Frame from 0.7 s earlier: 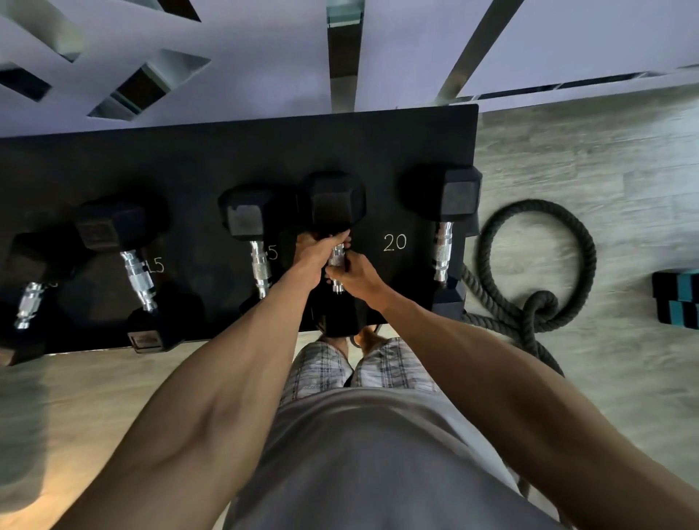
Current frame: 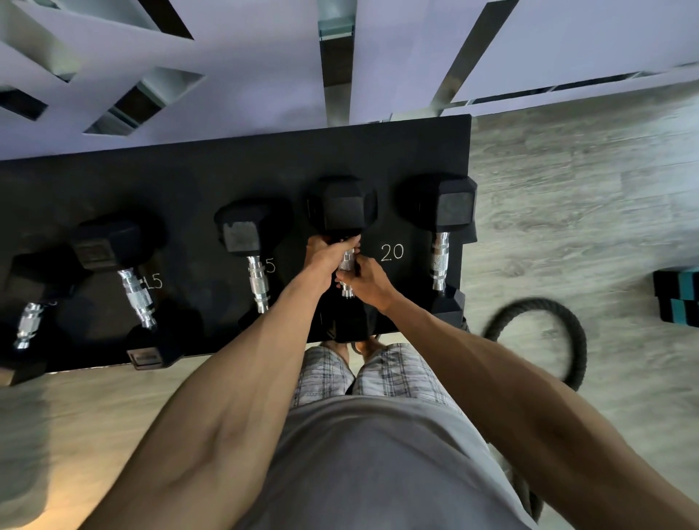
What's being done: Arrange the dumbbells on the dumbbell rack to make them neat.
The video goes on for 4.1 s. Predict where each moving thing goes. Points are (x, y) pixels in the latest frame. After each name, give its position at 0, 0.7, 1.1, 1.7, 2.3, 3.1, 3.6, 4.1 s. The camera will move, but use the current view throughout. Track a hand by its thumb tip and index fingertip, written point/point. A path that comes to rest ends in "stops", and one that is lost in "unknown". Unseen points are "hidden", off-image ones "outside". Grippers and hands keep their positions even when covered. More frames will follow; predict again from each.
left hand: (360, 239)/(353, 242) (296, 268)/(299, 269) (253, 273)/(247, 270) (263, 263)/(265, 263) (264, 256)/(266, 256) (248, 276)/(250, 273) (158, 318)/(167, 318) (119, 299)/(128, 279)
right hand: (336, 276)/(340, 272) (342, 263)/(344, 264) (273, 300)/(281, 292) (256, 301)/(267, 296) (261, 292)/(271, 287) (265, 299)/(275, 289) (197, 320)/(198, 313) (138, 310)/(149, 304)

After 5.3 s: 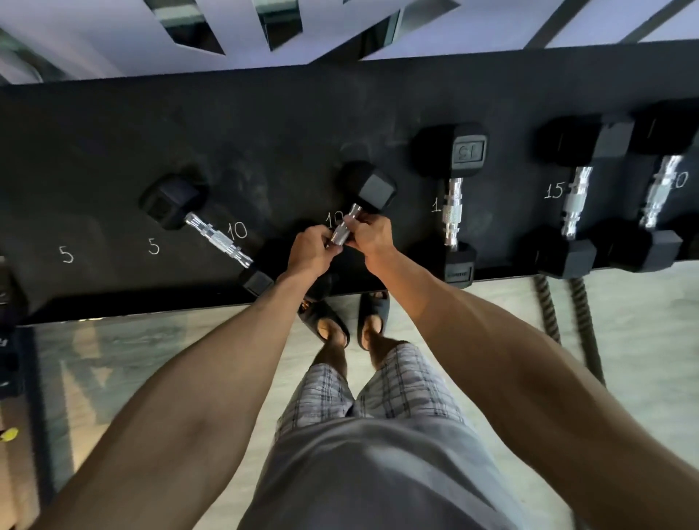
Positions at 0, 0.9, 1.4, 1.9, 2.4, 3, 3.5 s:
small black hex dumbbell (10): (218, 239) (218, 239) (218, 239) (218, 239) (218, 237) (216, 225) (222, 215)
left hand: (339, 248)/(335, 242) (343, 231)/(337, 227) (337, 245)/(328, 239) (236, 256)/(241, 257) (203, 239)/(203, 233) (205, 214)/(213, 212) (215, 201)/(220, 197)
right hand: (345, 223)/(344, 224) (332, 200)/(334, 207) (341, 214)/(347, 213) (285, 248)/(281, 253) (232, 258)/(240, 251) (223, 252)/(230, 246) (222, 239)/(231, 234)

